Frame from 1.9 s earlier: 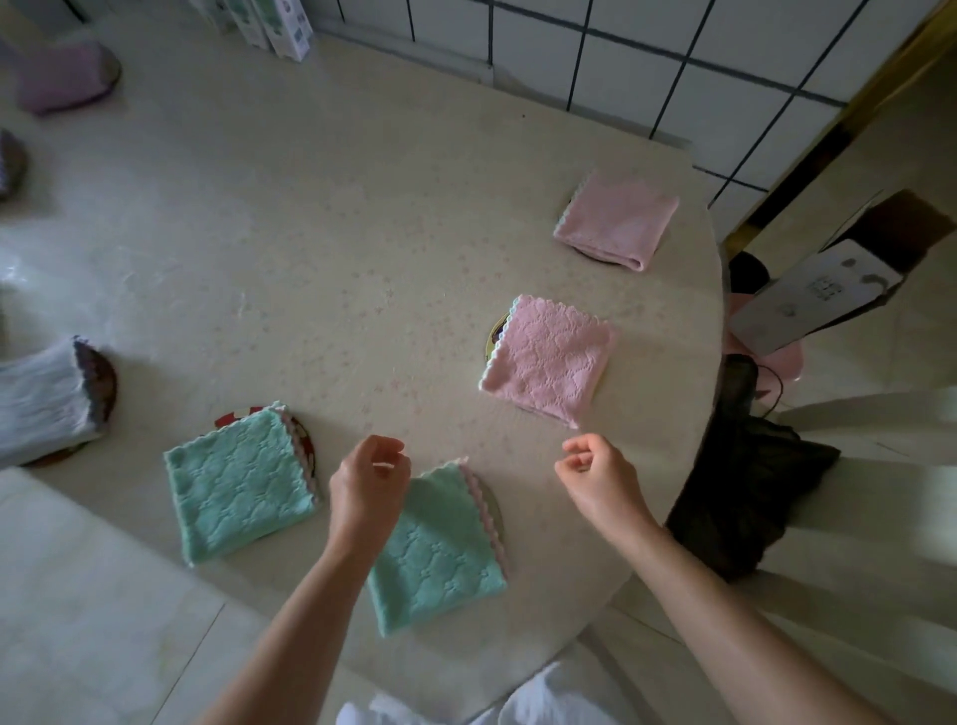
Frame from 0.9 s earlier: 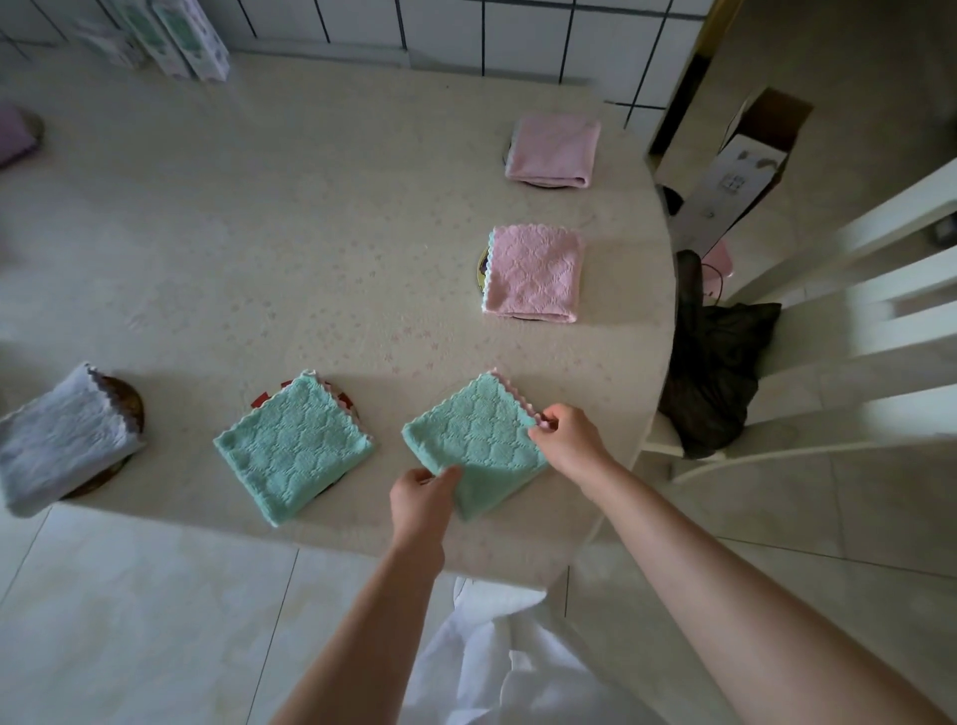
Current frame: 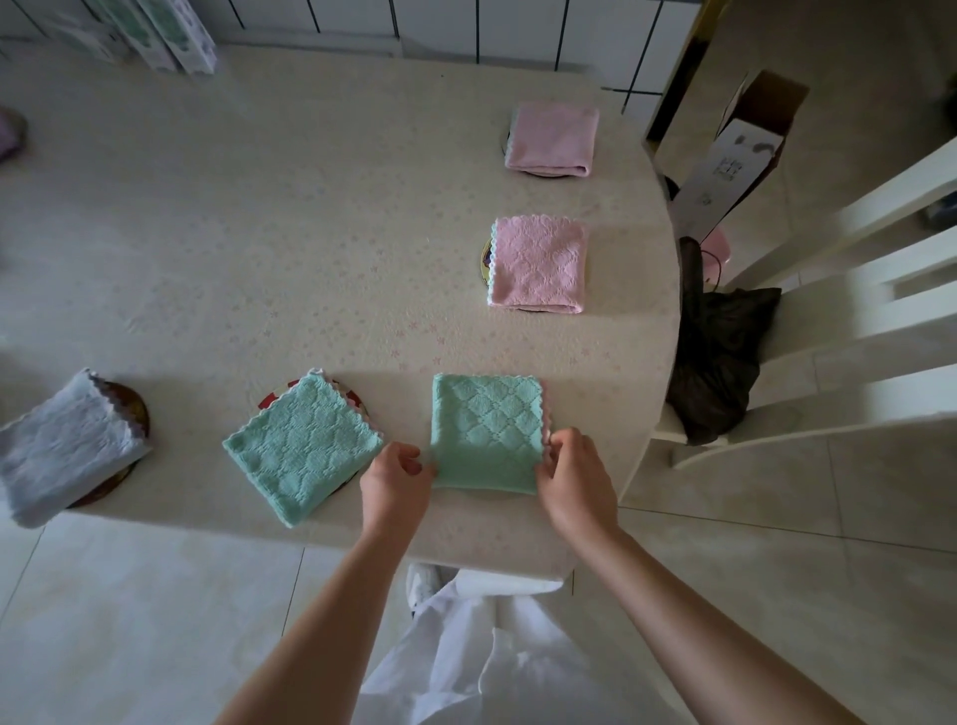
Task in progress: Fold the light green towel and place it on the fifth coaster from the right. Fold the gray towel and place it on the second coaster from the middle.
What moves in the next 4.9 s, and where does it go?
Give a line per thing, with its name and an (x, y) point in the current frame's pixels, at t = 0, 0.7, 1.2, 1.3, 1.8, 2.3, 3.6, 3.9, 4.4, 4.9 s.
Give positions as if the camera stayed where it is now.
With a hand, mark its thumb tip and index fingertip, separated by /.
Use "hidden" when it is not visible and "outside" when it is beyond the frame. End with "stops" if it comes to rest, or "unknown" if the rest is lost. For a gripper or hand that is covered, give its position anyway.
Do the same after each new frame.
light green towel: (302, 445) (302, 445) (303, 441) (301, 440) (312, 418) (313, 433) (331, 436) stops
gray towel: (67, 447) (67, 447) (67, 447) (67, 447) (67, 447) (67, 447) (67, 447) (67, 445) (59, 423) (72, 434)
left hand: (430, 465)/(419, 456) (264, 491)/(260, 479) (286, 483)/(271, 495) (284, 481)/(269, 491) (257, 423)/(258, 396) (244, 454)/(247, 438) (11, 498)/(4, 497) (25, 486)/(21, 497) outside (9, 433)/(25, 420)
right hand: (542, 458)/(551, 448) (357, 431)/(370, 410) (358, 424)/(370, 426) (359, 424)/(366, 430) (338, 458)/(351, 444) (339, 473)/(349, 469) (103, 423)/(133, 412) (101, 412)/(121, 424) (92, 423)/(120, 415) (97, 453)/(127, 446)

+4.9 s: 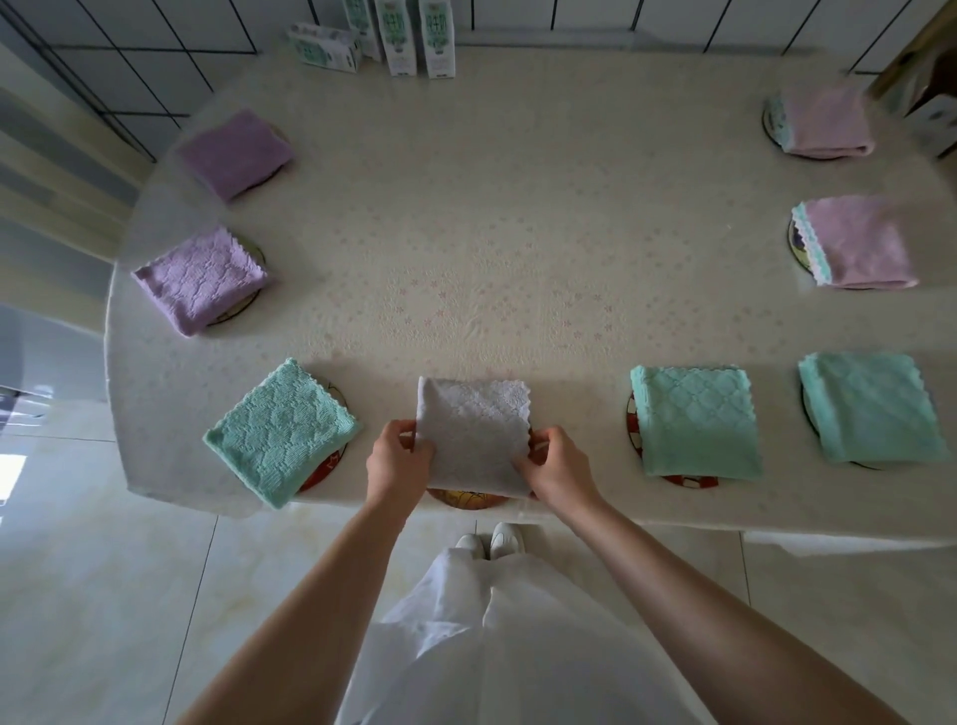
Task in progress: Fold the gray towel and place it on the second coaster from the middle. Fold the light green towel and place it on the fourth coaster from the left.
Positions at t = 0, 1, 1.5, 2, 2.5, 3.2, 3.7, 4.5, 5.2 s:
left hand: (425, 438)/(421, 425) (242, 470)/(245, 465) (244, 473)/(241, 476) (255, 458)/(254, 463) (234, 435)/(233, 435) (232, 432)/(227, 397) (197, 385)/(198, 366) (152, 302)/(163, 310) (160, 300)/(163, 298)
right hand: (514, 451)/(527, 443) (336, 406)/(338, 393) (305, 383)/(314, 399) (300, 372)/(324, 409) (319, 392)/(327, 403) (326, 436)/(333, 433) (308, 352)/(317, 342) (212, 261)/(236, 244) (226, 252)/(254, 249)

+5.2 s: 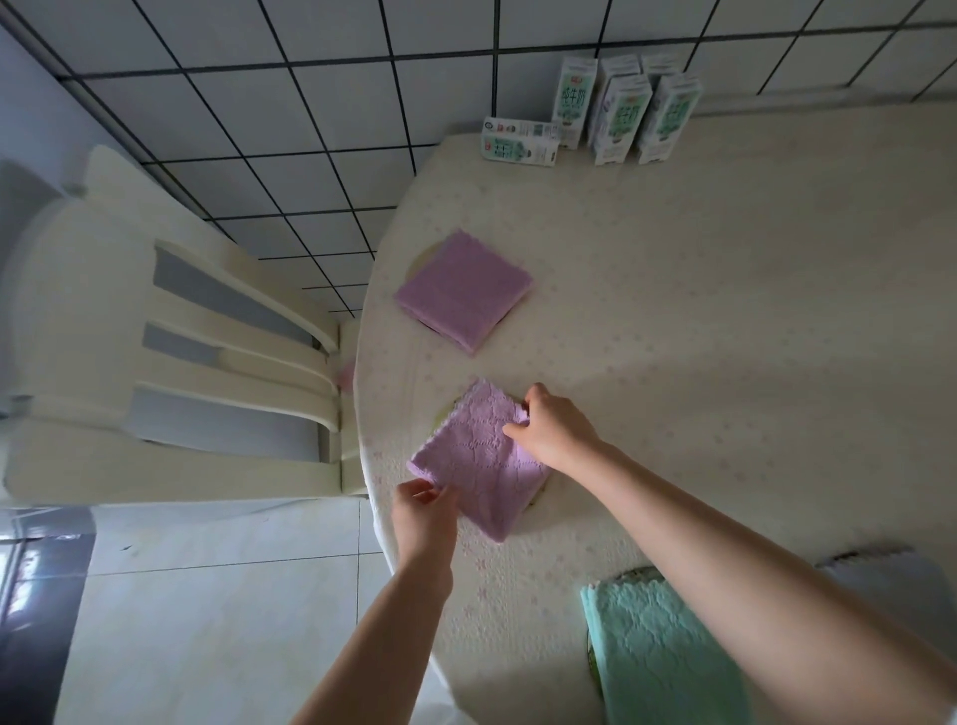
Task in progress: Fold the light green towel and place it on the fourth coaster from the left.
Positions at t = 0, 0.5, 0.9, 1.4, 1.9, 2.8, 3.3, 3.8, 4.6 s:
plain purple towel: (464, 290) (464, 290) (464, 290) (464, 290) (452, 288) (460, 267) (462, 264) (461, 270) (462, 273)
left hand: (452, 498)/(445, 490) (430, 450)/(428, 431) (432, 439)/(429, 421) (424, 409)/(423, 370) (456, 338)/(457, 330) (442, 296)/(431, 272) (427, 271)/(412, 253) (438, 308)/(431, 284) (415, 351)/(420, 335)
right hand: (509, 423)/(533, 410) (533, 440)/(542, 435) (537, 472)/(541, 430) (553, 415)/(547, 405) (493, 266)/(490, 247) (472, 236)/(484, 250) (503, 282)/(512, 242) (498, 302)/(500, 264) (534, 345)/(535, 332)

